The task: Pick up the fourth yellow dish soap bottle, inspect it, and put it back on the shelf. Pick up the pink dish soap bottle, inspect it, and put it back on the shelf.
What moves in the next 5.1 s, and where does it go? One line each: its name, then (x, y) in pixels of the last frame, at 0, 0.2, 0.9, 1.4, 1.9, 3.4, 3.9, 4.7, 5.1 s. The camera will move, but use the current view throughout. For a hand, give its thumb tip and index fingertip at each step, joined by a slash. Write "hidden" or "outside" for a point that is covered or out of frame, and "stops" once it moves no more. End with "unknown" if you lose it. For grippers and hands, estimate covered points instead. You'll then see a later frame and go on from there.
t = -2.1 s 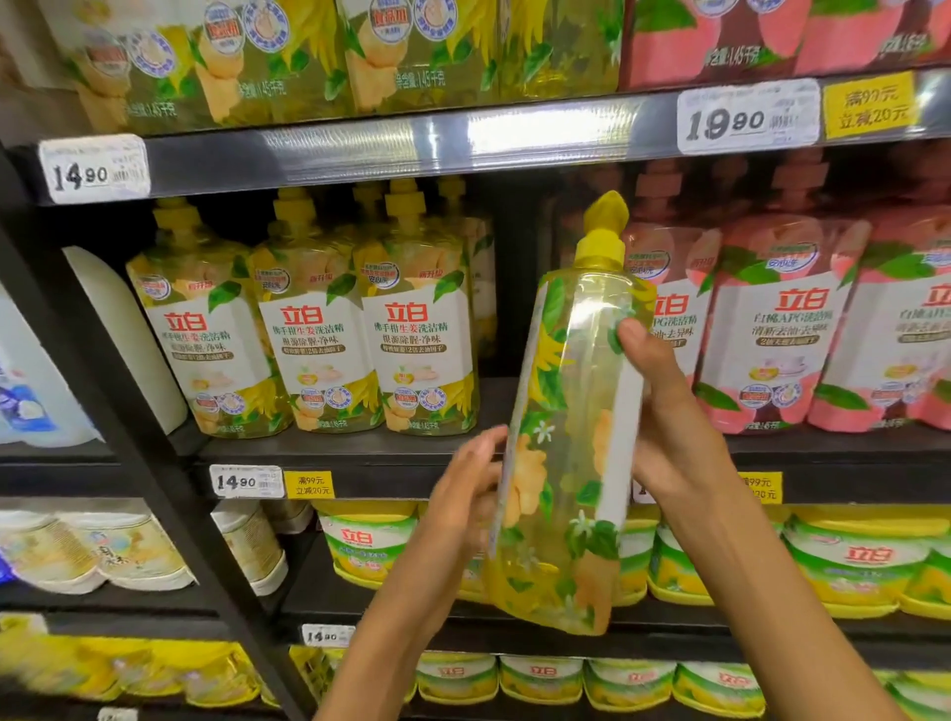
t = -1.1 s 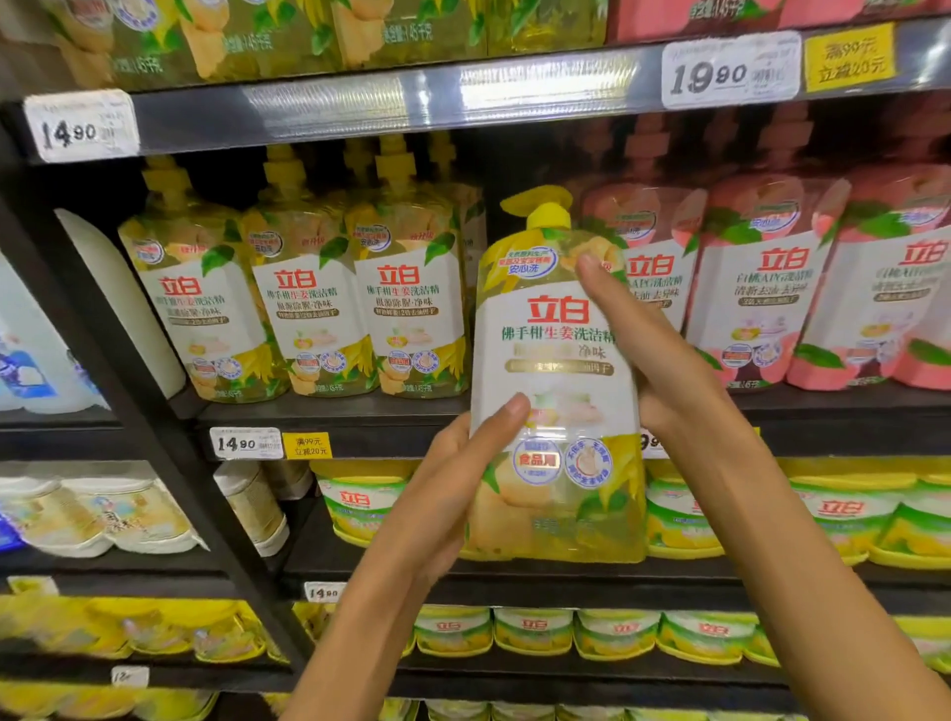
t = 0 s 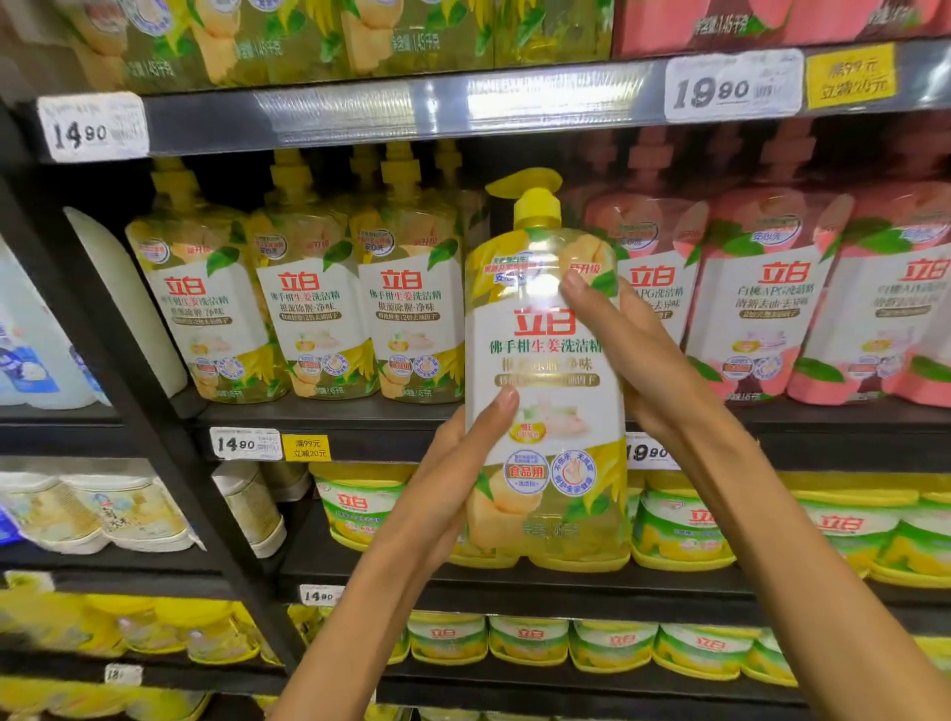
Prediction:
yellow dish soap pump bottle: (545, 389) (536, 359) (528, 314) (522, 302) (518, 300) (522, 290) stops
pink dish soap pump bottle: (654, 287) (654, 287) (654, 287) (654, 287) (654, 287) (636, 294) (658, 317) (663, 374) (658, 371)
left hand: (524, 391)/(537, 385) (512, 372)/(518, 359) (516, 348)/(499, 325) (525, 344)/(465, 309) (510, 377)/(458, 326) (641, 340)/(568, 319) (674, 350)/(598, 342) (633, 380)/(641, 382) (586, 378)/(643, 371)
right hand: (558, 283)/(554, 267) (555, 264)/(546, 252) (549, 243)/(581, 206) (558, 256)/(594, 201) (539, 274)/(578, 217) (624, 250)/(702, 220) (638, 232)/(692, 198) (694, 252)/(659, 260) (729, 241)/(654, 253)

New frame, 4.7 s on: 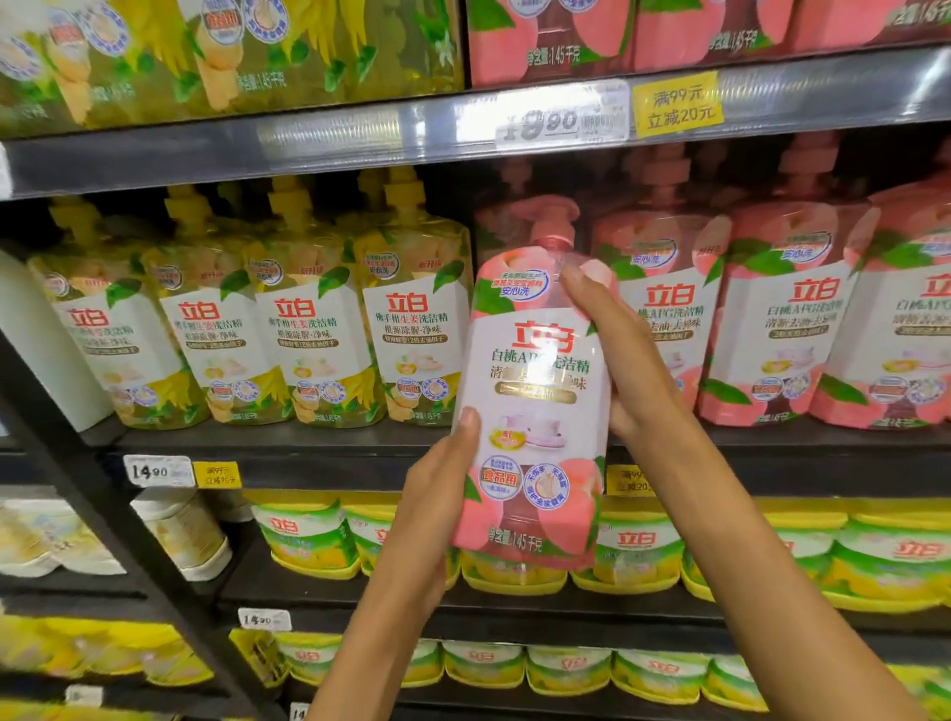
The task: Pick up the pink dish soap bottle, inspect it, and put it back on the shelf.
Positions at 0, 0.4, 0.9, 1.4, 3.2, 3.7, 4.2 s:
pink dish soap pump bottle: (535, 404) (525, 402) (533, 420) (543, 417) (546, 439) (544, 432) (541, 425)
left hand: (475, 416)/(515, 412) (451, 410)/(509, 403) (506, 431)/(543, 412) (455, 407)/(514, 409) (481, 426)/(532, 427) unknown
right hand: (555, 281)/(543, 285) (572, 272)/(525, 280) (519, 298)/(581, 261) (546, 311)/(549, 293) (551, 328)/(528, 337) unknown

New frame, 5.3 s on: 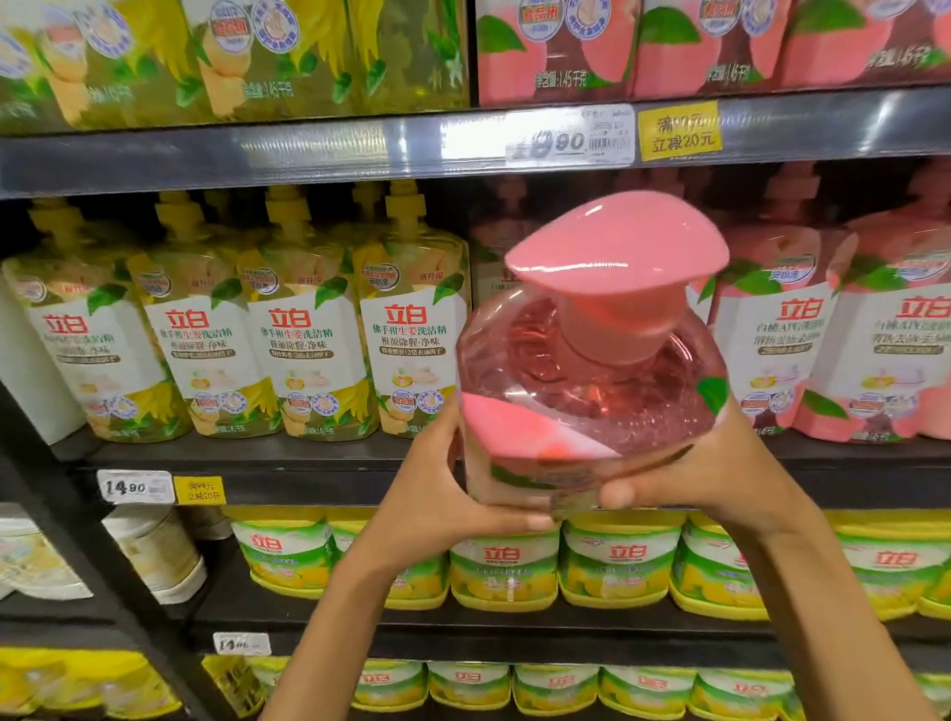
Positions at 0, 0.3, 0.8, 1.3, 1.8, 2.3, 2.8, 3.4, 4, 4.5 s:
pink dish soap pump bottle: (582, 401) (569, 429) (556, 440) (564, 426) (561, 460) (573, 454) (540, 444) (542, 457) (542, 372) (533, 351)
left hand: (542, 528)/(515, 425) (555, 520)/(523, 422) (495, 444)/(558, 445) (534, 452)/(537, 398) (496, 475)/(551, 463) (467, 433)/(546, 449) (474, 445)/(538, 455) (464, 464)/(526, 453) (506, 379)/(510, 365) (503, 363)/(492, 348)
right hand: (586, 460)/(594, 296) (590, 442)/(587, 323) (616, 332)/(589, 301) (559, 359)/(615, 279) (597, 299)/(550, 316) (626, 291)/(573, 299) (631, 278)/(551, 310) (609, 330)/(539, 333) (563, 286)/(568, 281) (548, 305)/(591, 265)

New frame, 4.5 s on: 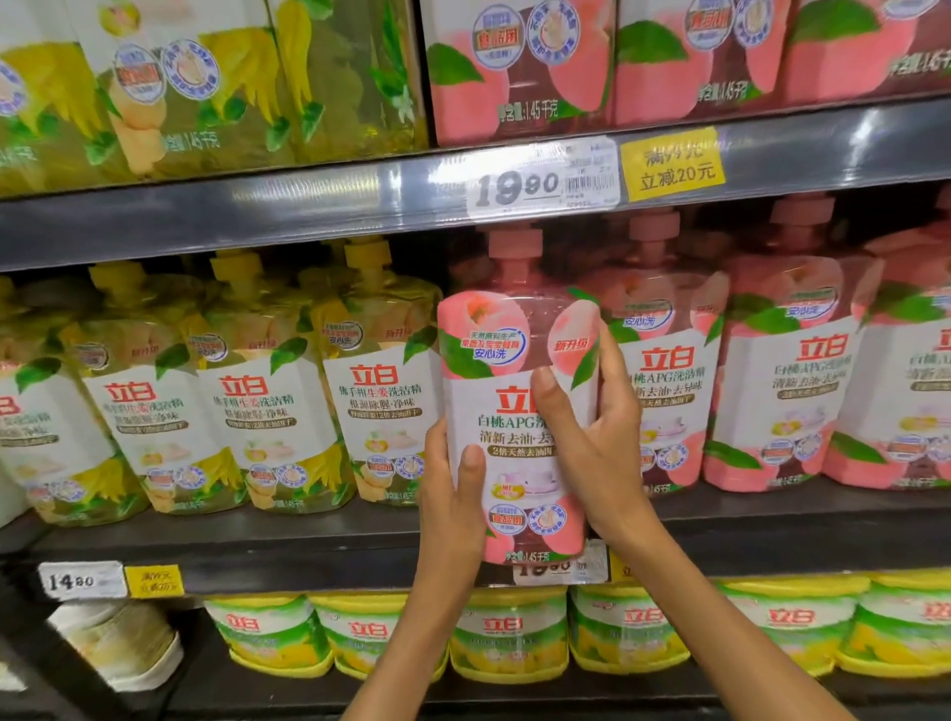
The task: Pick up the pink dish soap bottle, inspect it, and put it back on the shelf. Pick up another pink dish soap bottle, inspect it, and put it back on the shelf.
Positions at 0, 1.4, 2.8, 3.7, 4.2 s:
pink dish soap pump bottle: (520, 416) (504, 386) (539, 394) stops
pink dish soap pump bottle: (660, 372) (660, 372) (725, 474) (746, 538) (780, 589)
left hand: (484, 438)/(475, 408) (519, 465)/(450, 397) (705, 508)/(647, 460) (624, 520)/(712, 547) (792, 662)/(694, 485)
right hand: (531, 369)/(581, 310) (552, 349)/(617, 294) (696, 329)/(699, 296) (812, 345)/(703, 368) (780, 382)/(693, 360)

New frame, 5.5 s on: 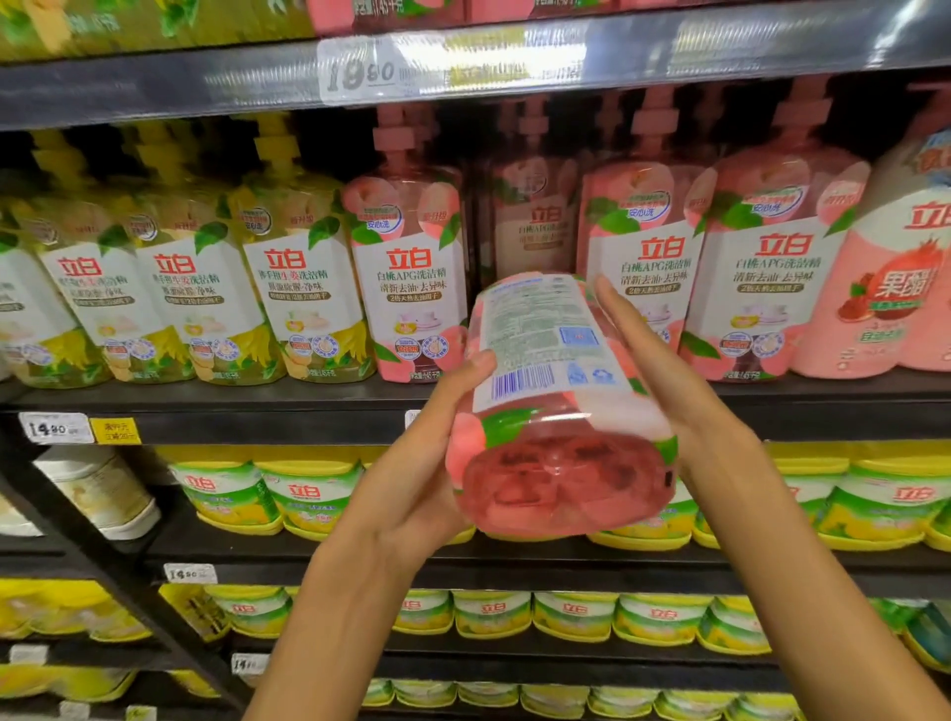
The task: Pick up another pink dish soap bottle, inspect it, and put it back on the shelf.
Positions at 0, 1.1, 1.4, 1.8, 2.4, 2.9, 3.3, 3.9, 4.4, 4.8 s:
pink dish soap pump bottle: (557, 398) (534, 357) (530, 374) (540, 349) (548, 337) (540, 375) (536, 370) (534, 380) (557, 356) (565, 365)
left hand: (496, 354)/(540, 357) (494, 398)/(514, 374) (475, 389)/(519, 371) (554, 434)/(513, 364) (537, 450)/(501, 369) (509, 422)/(508, 394) (497, 402)/(528, 390) (510, 394)/(536, 376) (523, 415)/(517, 376) (461, 375)/(516, 375)
right hand: (580, 289)/(523, 295) (517, 286)/(572, 184) (537, 245)/(530, 236) (543, 311)/(574, 210) (569, 386)/(569, 241) (557, 247)/(566, 235) (561, 245)/(532, 263) (555, 274)/(537, 285) (569, 270)/(565, 261) (659, 251)/(557, 243)

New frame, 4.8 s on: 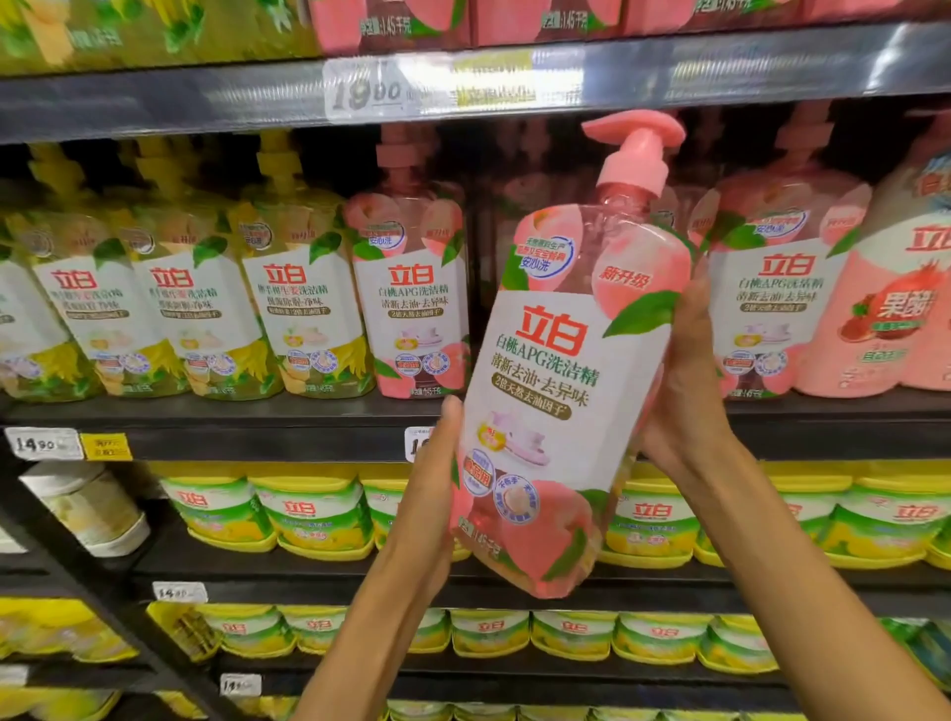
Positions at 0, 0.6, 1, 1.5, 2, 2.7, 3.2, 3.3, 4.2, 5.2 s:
pink dish soap pump bottle: (572, 389) (531, 414) (561, 389) (554, 422) (553, 396) (550, 388) (535, 337) (535, 327) (521, 302) (520, 289)
left hand: (466, 398)/(520, 397) (491, 419)/(542, 407) (499, 386)/(526, 376) (526, 434)/(567, 417) (480, 379)/(548, 383) (483, 391)/(533, 389) (491, 366)/(511, 360) (492, 353)/(513, 350) (499, 346)/(452, 307) (525, 373)/(470, 313)
right hand: (673, 280)/(564, 265) (550, 313)/(560, 256) (556, 330)/(594, 263) (567, 277)/(551, 265) (623, 226)/(565, 270) (600, 266)/(540, 266) (562, 238)/(570, 232) (559, 224)/(569, 230) (543, 251)/(590, 190) (530, 279)/(564, 217)

